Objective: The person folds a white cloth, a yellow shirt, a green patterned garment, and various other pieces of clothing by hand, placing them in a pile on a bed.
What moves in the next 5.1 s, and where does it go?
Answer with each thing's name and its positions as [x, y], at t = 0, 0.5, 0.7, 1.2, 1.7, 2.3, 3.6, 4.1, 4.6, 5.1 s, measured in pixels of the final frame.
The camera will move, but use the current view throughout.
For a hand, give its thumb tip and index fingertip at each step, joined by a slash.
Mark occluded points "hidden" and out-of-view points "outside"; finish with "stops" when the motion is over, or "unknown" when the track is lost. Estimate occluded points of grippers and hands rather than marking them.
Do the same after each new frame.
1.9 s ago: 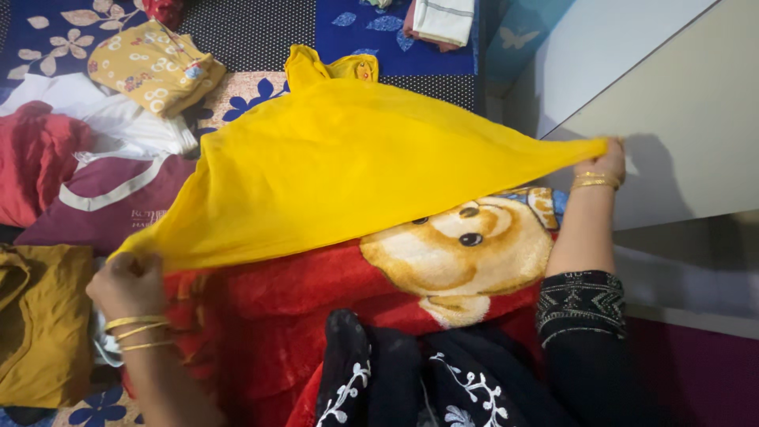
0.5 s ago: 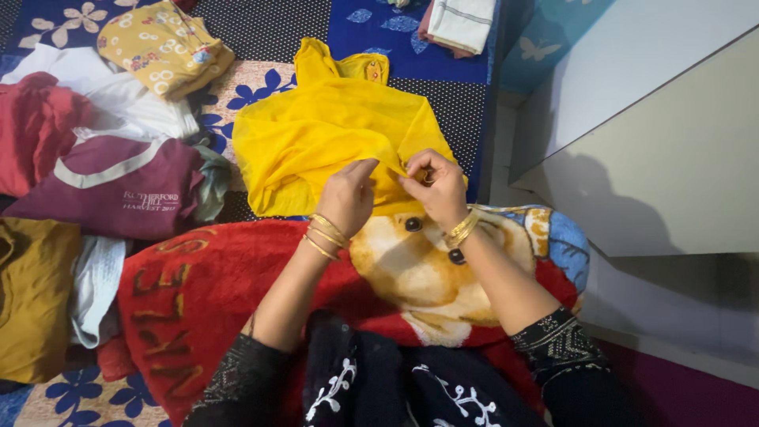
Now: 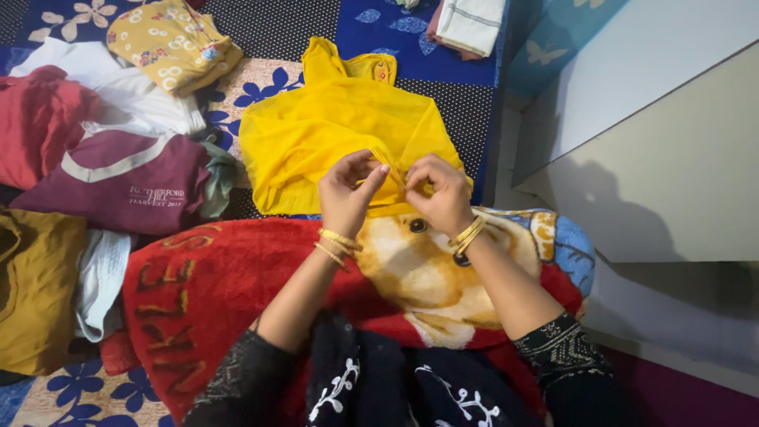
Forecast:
yellow shirt: [342, 133] [344, 131] [340, 131] [342, 131] [340, 134] [338, 137] [355, 127] [356, 146] [348, 138] [350, 131]
left hand: [385, 169]/[372, 152] [381, 175]/[358, 146] [374, 173]/[347, 148] [387, 176]/[372, 157] [390, 181]/[378, 160] [399, 185]/[396, 166] [265, 67]/[256, 50] [305, 191]/[306, 163] [356, 217]/[362, 199] [384, 206]/[396, 188]
right hand: [411, 189]/[415, 186] [399, 193]/[396, 176] [412, 170]/[419, 152] [400, 185]/[406, 169] [398, 189]/[406, 169] [415, 170]/[422, 155] [480, 147]/[487, 139] [451, 180]/[465, 187] [396, 206]/[396, 190] [409, 194]/[406, 191]

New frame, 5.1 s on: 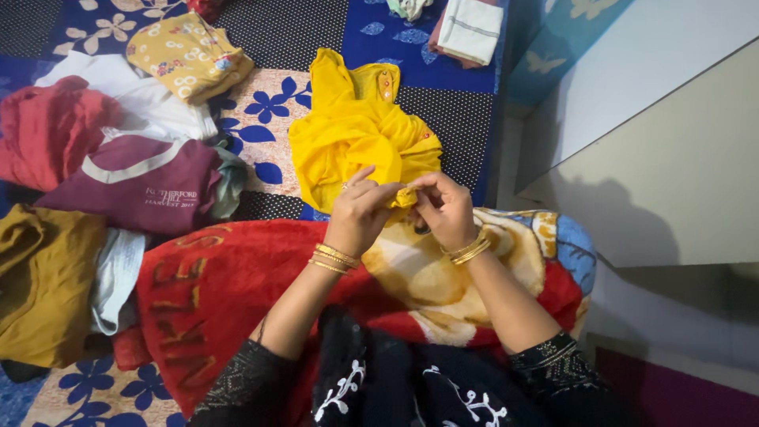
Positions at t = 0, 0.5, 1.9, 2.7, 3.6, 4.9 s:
yellow shirt: [359, 133] [362, 133] [372, 147] [347, 184] [328, 181] [349, 54]
left hand: [392, 203]/[403, 185] [392, 201]/[401, 182] [321, 178]/[324, 151] [210, 217]/[202, 209] [146, 194]/[139, 189] [229, 179]/[236, 205]
right hand: [415, 193]/[412, 189] [426, 188]/[423, 182] [409, 169]/[399, 152] [424, 225]/[412, 208] [468, 243]/[453, 231] [480, 195]/[488, 189]

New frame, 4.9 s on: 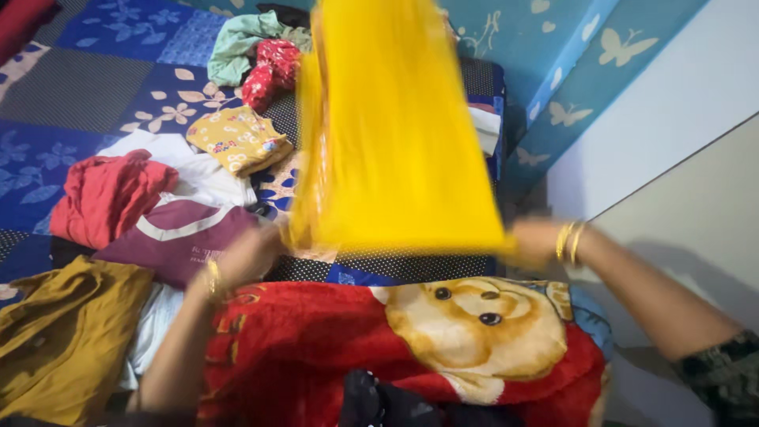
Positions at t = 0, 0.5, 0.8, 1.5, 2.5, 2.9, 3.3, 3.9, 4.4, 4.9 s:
yellow shirt: [391, 136] [409, 206] [386, 45] [417, 260] [393, 187] [392, 176] [392, 200] [397, 204] [397, 198] [397, 198]
left hand: [278, 234]/[279, 257] [301, 214]/[312, 215] [210, 48]/[204, 18] [262, 381]/[273, 355] [321, 136]/[300, 116] [357, 256]/[367, 226] [346, 265]/[351, 260] [310, 186]/[318, 178] [394, 232]/[391, 203] [361, 230]/[352, 200]
right hand: [503, 260]/[509, 255] [518, 218]/[492, 209] [634, 16]/outside [580, 373]/[562, 367] [449, 130]/[449, 102] [453, 257]/[430, 230] [473, 244]/[471, 247] [471, 169]/[463, 164] [413, 207]/[417, 182] [454, 189]/[478, 170]

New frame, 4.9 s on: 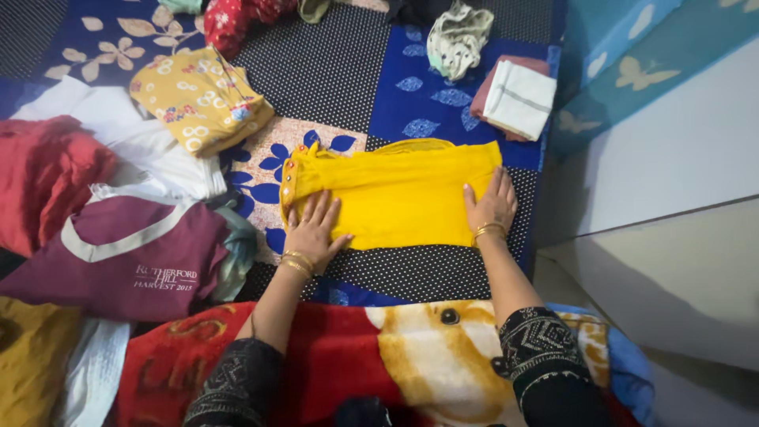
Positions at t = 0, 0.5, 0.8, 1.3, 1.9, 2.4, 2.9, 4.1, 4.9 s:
yellow shirt: [394, 196] [389, 199] [397, 213] [378, 242] [382, 240] [391, 235] [382, 244] [420, 213] [505, 197]
left hand: [350, 236]/[339, 198] [359, 259]/[348, 223] [339, 252]/[343, 246] [324, 281]/[312, 250] [338, 272]/[320, 245] [335, 274]/[317, 245] [346, 277]/[327, 234] [360, 309]/[339, 231] [372, 269]/[332, 203]
right hand: [466, 186]/[497, 165] [456, 205]/[469, 200] [487, 208]/[479, 202] [397, 229]/[408, 210] [424, 242]/[434, 229] [413, 240]/[418, 212] [366, 239]/[375, 209] [428, 199]/[440, 176] [444, 205]/[470, 181]

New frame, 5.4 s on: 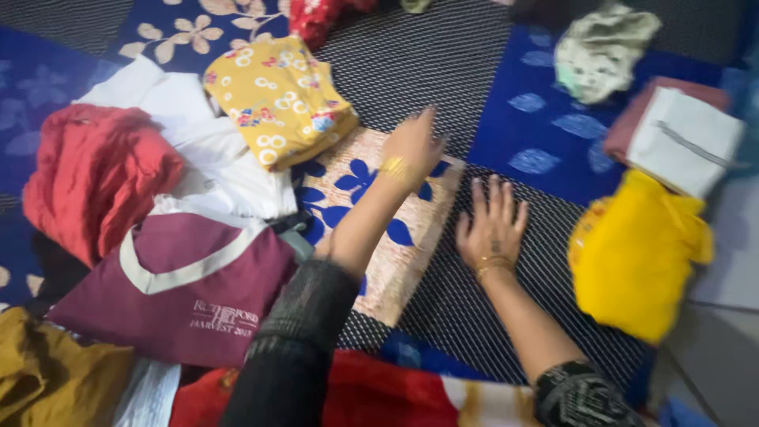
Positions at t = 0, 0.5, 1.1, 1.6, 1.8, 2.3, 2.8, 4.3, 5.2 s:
olive green shorts with lettered waistband: [415, 5] [453, 105] [503, 240] [533, 347] outside outside outside outside outside
red floral garment: [326, 15] [313, 12] outside outside stops
left hand: [444, 144]/[434, 114] [388, 11]/[378, 10] [422, 299]/[421, 281] [397, 380]/[400, 362] [427, 381]/[423, 359] [376, 346]/[424, 323] [385, 383]/[432, 354] outside outside
right hand: [463, 217]/[477, 180] [463, 218]/[476, 181] [436, 246]/[443, 217] [481, 317]/[487, 287] [509, 394]/[519, 356] outside [513, 399]/[513, 397] outside [544, 356]/[555, 335]

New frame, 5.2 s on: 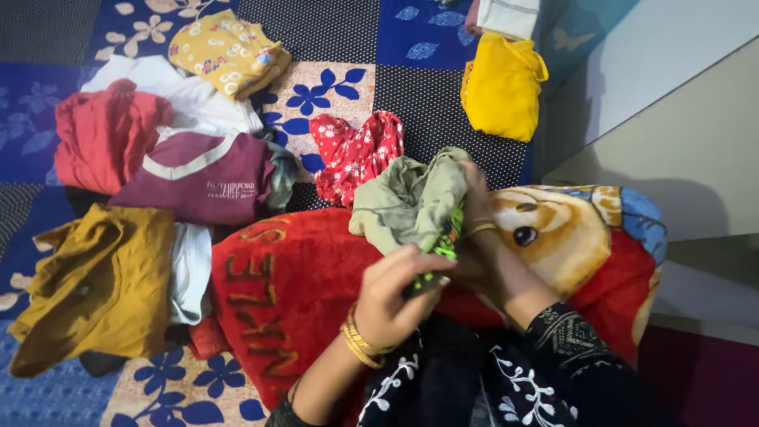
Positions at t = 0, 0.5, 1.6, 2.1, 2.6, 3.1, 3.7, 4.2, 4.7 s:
olive green shorts with lettered waistband: [413, 213] [403, 200] [394, 163] [388, 157] [397, 170] [376, 171] [375, 184] [418, 234] [411, 214]
left hand: [440, 284]/[446, 264] [286, 192]/[292, 165] [365, 234]/[343, 208] [313, 207]/[316, 191] [341, 226]/[343, 204] [360, 233]/[353, 202] [348, 237]/[341, 222] [389, 254]/[398, 250] [368, 202]/[377, 204]
right hand: [453, 182]/[454, 164] [534, 141]/[527, 128] [498, 174]/[501, 167] [520, 161]/[509, 146] [525, 161]/[523, 141] [365, 251]/[366, 190] [429, 218]/[412, 205] [468, 255]/[443, 228] [409, 259]/[396, 219]

